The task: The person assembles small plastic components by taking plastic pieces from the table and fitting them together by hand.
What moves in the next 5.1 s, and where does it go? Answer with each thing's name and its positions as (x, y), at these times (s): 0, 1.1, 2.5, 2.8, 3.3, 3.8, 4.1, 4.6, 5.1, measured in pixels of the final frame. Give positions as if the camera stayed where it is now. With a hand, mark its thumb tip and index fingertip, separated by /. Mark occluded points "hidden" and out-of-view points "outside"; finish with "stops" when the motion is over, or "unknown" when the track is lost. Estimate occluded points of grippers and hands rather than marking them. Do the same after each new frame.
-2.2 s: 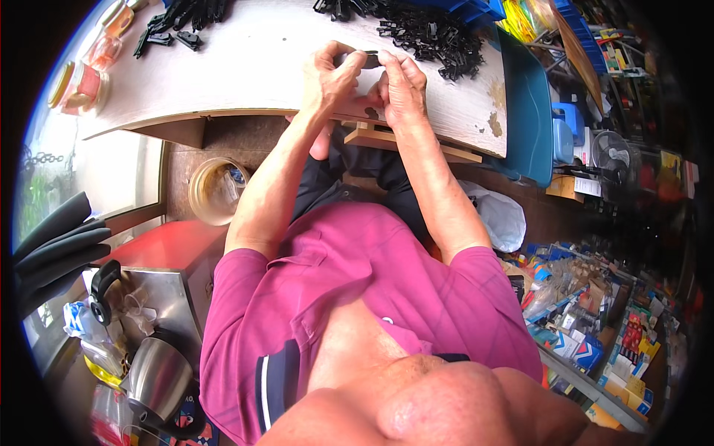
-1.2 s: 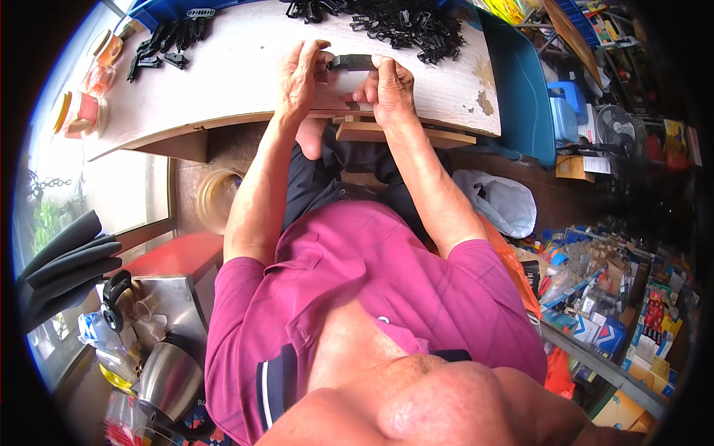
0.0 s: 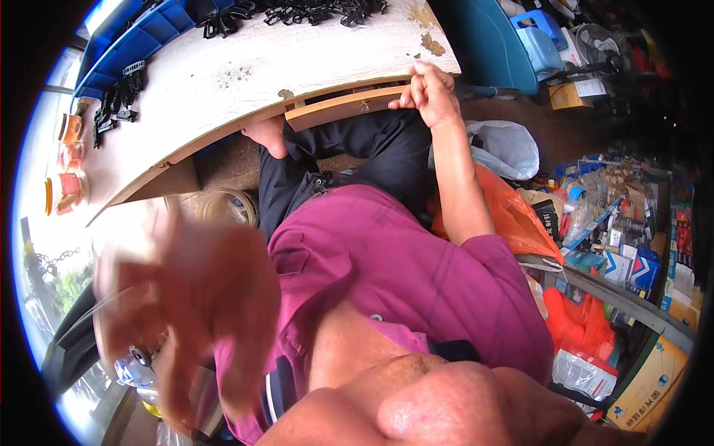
small black plastic insert: hidden hidden (322, 42) (329, 39) (330, 65) (313, 58) (313, 54) (317, 55) (292, 47)
long black plastic clip body: (126, 115) (126, 115) (126, 115) (126, 115) (126, 115) (126, 115) (133, 110) (145, 102) (264, 62)
left hand: (240, 401)/(166, 403) (246, 94)/(226, 74) (322, 46)/(327, 53) (324, 44)/(326, 50) (321, 56)/(325, 52) (237, 63)/(223, 56) (146, 96)/(132, 98) (149, 106)/(139, 108) (279, 65)/(275, 55)
right hand: (419, 65)/(409, 73) (376, 89)/(375, 93) (328, 54)/(323, 54) (327, 50)/(325, 54) (333, 53)/(330, 65) (326, 49)/(328, 54) (325, 47)/(330, 53) (328, 46)/(332, 54) (301, 39)/(305, 43)

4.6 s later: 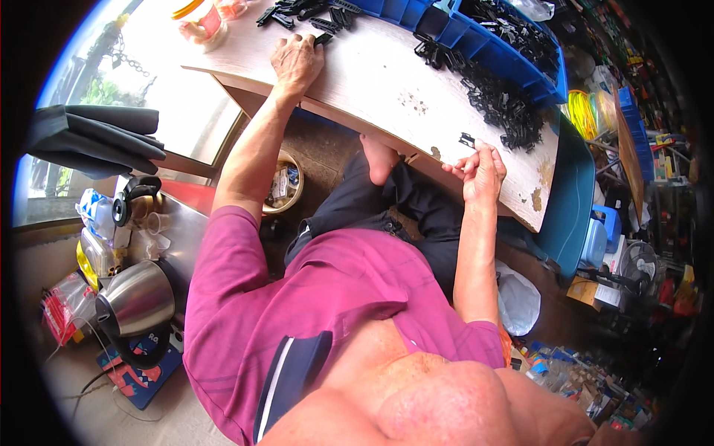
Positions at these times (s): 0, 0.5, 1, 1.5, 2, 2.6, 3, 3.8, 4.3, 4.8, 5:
small black plastic insert: (467, 140) (463, 123) (453, 130) hidden hidden hidden hidden hidden hidden hidden hidden
long black plastic clip body: (321, 40) (443, 117) (444, 126) (414, 95) (412, 90) (401, 72) (425, 77) (416, 86) (427, 105) (429, 108) (434, 110)
black plastic lever frame: hidden hidden hidden hidden hidden (464, 80) (440, 90) (442, 90) (440, 100) stops
left hand: (316, 45)/(308, 38) (443, 126)/(444, 114) (445, 134)/(449, 123) (416, 91)/(415, 91) (419, 99)/(414, 88) (410, 79)/(406, 70) (432, 81)/(427, 76) (419, 94)/(419, 85) (425, 113)/(425, 110) (424, 112)/(423, 111) (429, 106)/(425, 108)
right hand: (480, 142)/(477, 149) (474, 124)/(473, 128) (463, 130)/(462, 136) (454, 116)/(457, 124) (465, 68)/(471, 72) (465, 70)/(466, 74) (433, 94)/(431, 99) (454, 91)/(450, 94) (444, 101)/(440, 98) stops

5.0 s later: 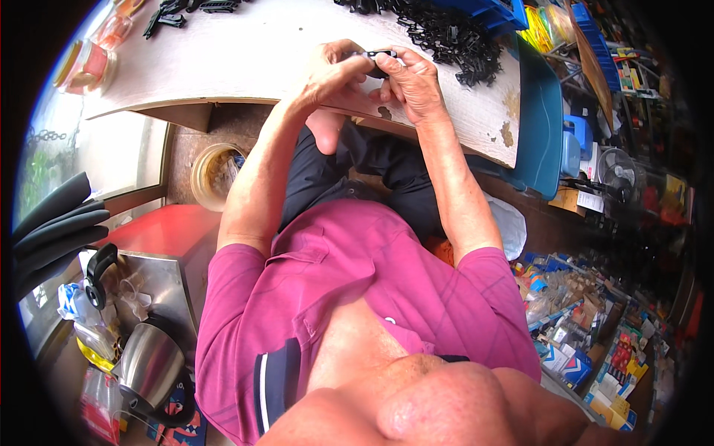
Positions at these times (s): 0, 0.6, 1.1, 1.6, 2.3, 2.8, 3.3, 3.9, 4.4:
long black plastic clip body: (375, 67) (368, 61) (421, 63) hidden hidden hidden hidden hidden hidden
small black plastic insert: hidden hidden hidden hidden (409, 73) (412, 71) (416, 71) (414, 64) (396, 66)
long black plastic clip body: (218, 7) (218, 7) (218, 7) (218, 7) (218, 7) (239, 9) (260, 13) (380, 61) (384, 69)
left hand: (367, 62)/(363, 63) (363, 53)/(362, 56) (399, 35)/(394, 23) (395, 26)/(394, 25) (400, 58)/(399, 62) (241, 9)/outside (261, 23)/(253, 14) (387, 71)/(382, 58) (387, 78)/(384, 58)
right hand: (381, 59)/(376, 54) (387, 46)/(374, 71) (448, 61)/(434, 86) (532, 96)/(518, 97) (419, 68)/(418, 77) (426, 65)/(419, 69) (428, 65)/(424, 71) (430, 52)/(424, 59) (409, 56)/(408, 64)

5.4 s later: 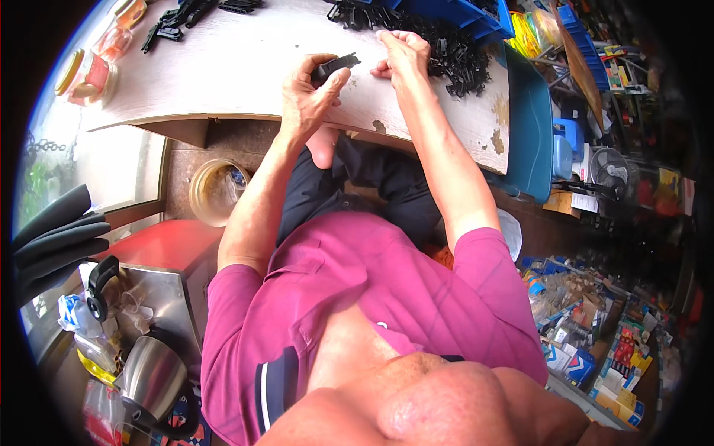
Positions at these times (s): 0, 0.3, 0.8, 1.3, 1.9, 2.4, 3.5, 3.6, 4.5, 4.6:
long black plastic clip body: (335, 67) (338, 66) (323, 52) (352, 52) (367, 72) (369, 75) (515, 96) hidden hidden hidden
black plastic lever frame: hidden hidden (383, 48) (374, 72) (385, 67) (385, 71) hidden hidden hidden hidden
left hand: (347, 73)/(337, 62) (349, 75)/(339, 61) (332, 58)/(324, 46) (362, 59)/(354, 46) (368, 80)/(367, 64) (378, 73)/(369, 69) (391, 49)/(395, 44) (388, 48)/(391, 42) (287, 29)/(286, 13) (264, 14)/outside
right hand: (379, 32)/(386, 37) (367, 22)/(374, 28) (397, 46)/(399, 65) (388, 66)/(380, 74) (402, 60)/(402, 73) (397, 67)/(394, 76) (528, 106)/(514, 114) (537, 112)/(522, 113) (423, 82)/(421, 88) (426, 84)/(424, 89)

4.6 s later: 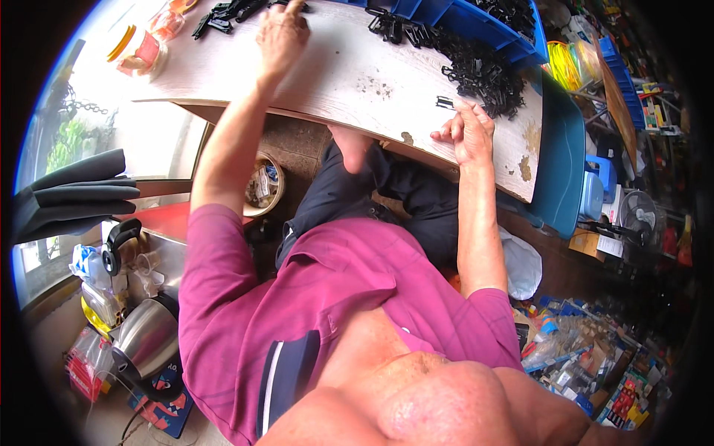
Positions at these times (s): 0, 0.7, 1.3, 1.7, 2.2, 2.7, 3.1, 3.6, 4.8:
small black plastic insert: (445, 103) (441, 101) (437, 84) (419, 94) hidden hidden hidden hidden hidden
long black plastic clip body: (284, 12) (329, 38) (386, 74) (408, 93) (390, 84) (375, 70) (373, 64) (377, 53) (398, 80)
black plastic lever frame: hidden hidden hidden hidden hidden (408, 35) (416, 42) (407, 60) (415, 71)
left hand: (307, 18)/(310, 3) (317, 58)/(330, 45) (392, 82)/(389, 70) (409, 101)/(410, 85) (392, 82)/(394, 80) (385, 78)/(377, 64) (381, 72)/(374, 59) (382, 56)/(377, 49) (398, 89)/(400, 76)
right hand: (457, 101)/(456, 106) (454, 97)/(451, 105) (454, 83)/(449, 91) (429, 88)/(433, 96) (425, 78)/(429, 84) (403, 39)/(408, 40) (417, 45)/(419, 49) (420, 65)/(419, 73) (428, 70)/(426, 73)

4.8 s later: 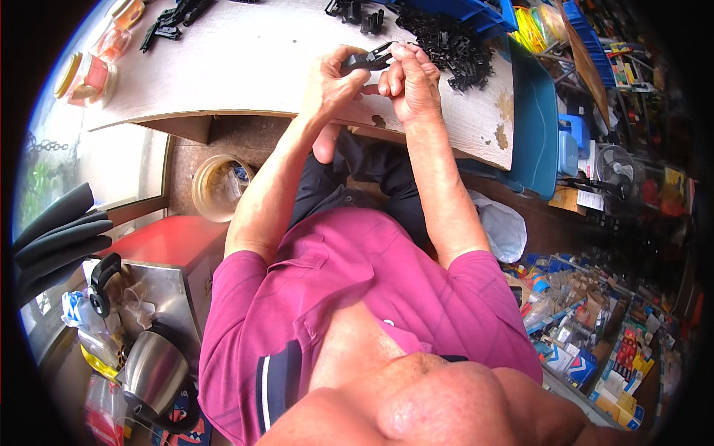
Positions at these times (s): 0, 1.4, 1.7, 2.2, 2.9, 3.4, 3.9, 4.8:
long black plastic clip body: (364, 62) (370, 67) (377, 69) (410, 78) hidden hidden hidden hidden
left hand: (365, 72)/(365, 58) (370, 61)/(367, 64) (367, 61)/(368, 66) (383, 56)/(378, 45) (394, 45)/(395, 34) (396, 50)/(398, 44) (427, 72)/(422, 79) (255, 10)/(258, 3)
right hand: (396, 49)/(393, 53) (388, 62)/(389, 69) (386, 61)/(374, 75) (435, 77)/(429, 107) (495, 96)/(483, 101) (450, 79)/(440, 84) (430, 75)/(423, 82) (415, 76)/(416, 85)

